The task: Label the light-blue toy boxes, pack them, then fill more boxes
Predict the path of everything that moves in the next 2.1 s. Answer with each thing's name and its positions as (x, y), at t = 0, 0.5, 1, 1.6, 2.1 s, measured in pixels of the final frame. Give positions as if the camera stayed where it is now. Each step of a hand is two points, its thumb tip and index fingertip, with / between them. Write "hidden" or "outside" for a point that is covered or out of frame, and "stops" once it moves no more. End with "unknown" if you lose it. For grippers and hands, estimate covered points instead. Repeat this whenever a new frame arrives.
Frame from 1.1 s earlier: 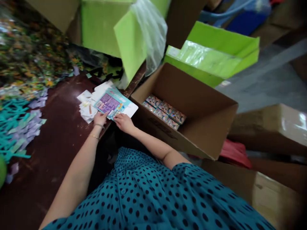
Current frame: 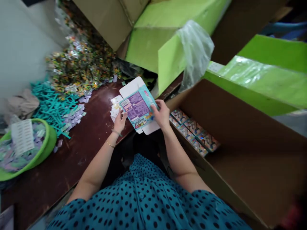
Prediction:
light-blue toy box: (139, 107) (101, 156) (86, 189) (92, 186) (92, 186)
left hand: (127, 112)/(127, 114) (94, 150)/(78, 141) (64, 176)/(69, 172) (78, 175)/(81, 164) (76, 175)/(81, 169)
right hand: (148, 106)/(149, 104) (108, 142)/(107, 134) (84, 160)/(94, 163) (92, 162)/(87, 163) (88, 167)/(87, 167)

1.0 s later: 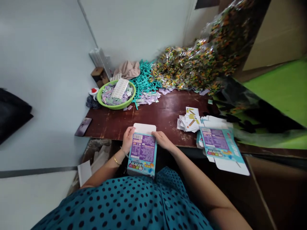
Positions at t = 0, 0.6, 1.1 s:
left hand: (134, 129)/(134, 129) (138, 136)/(142, 131) (139, 135)/(142, 135)
right hand: (151, 132)/(152, 140) (151, 137)/(147, 135) (147, 138)/(144, 137)

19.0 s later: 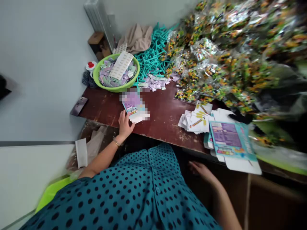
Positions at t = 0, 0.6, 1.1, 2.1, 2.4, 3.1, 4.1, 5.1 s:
light-blue toy box: (134, 105) (141, 111) (138, 118) (135, 115) (133, 116) (134, 115) (135, 119) (135, 119)
left hand: (135, 123)/(132, 113) (128, 114)/(131, 115) (147, 131)/(145, 115) (137, 121)/(141, 116) (131, 121)/(137, 117) (134, 124)/(140, 119) (138, 131)/(142, 125) (143, 133)/(145, 125)
right hand: (188, 157)/(190, 164) (144, 126)/(141, 118) (153, 120)/(151, 120) (191, 126)/(190, 127) (201, 112)/(200, 114) (192, 121)/(197, 120) (197, 122)/(196, 124) (192, 127)/(190, 127)

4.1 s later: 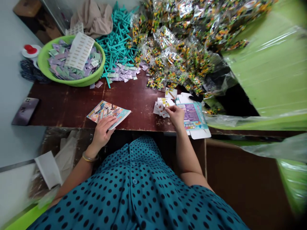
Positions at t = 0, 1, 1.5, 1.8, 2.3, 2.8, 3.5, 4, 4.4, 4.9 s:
light-blue toy box: (109, 115) (109, 115) (109, 115) (109, 115) (108, 112) (137, 99) (131, 96) stops
white mug: (33, 56) (33, 56) (33, 56) (33, 56) (33, 56) (31, 60) (43, 94) (82, 110) (76, 110) outside
white lid with red knob: (30, 50) (30, 50) (30, 50) (30, 50) (30, 50) (30, 50) (41, 88) (82, 94) (118, 114) (117, 111)
dark checkered cloth: (32, 71) (32, 71) (32, 71) (32, 71) (32, 71) (31, 72) (38, 103) (65, 109) (65, 109) (68, 112)
left hand: (115, 127)/(118, 120) (121, 128)/(123, 120) (42, 85)/(44, 83) (35, 68)/(37, 70) (48, 71)/(47, 72) (44, 74)/(45, 74) (54, 104)/(58, 108) (85, 118)/(87, 120) (83, 119)/(86, 121) (13, 144)/(18, 148)
right hand: (167, 108)/(167, 109) (164, 113)/(163, 113) (165, 116)/(165, 115) unknown

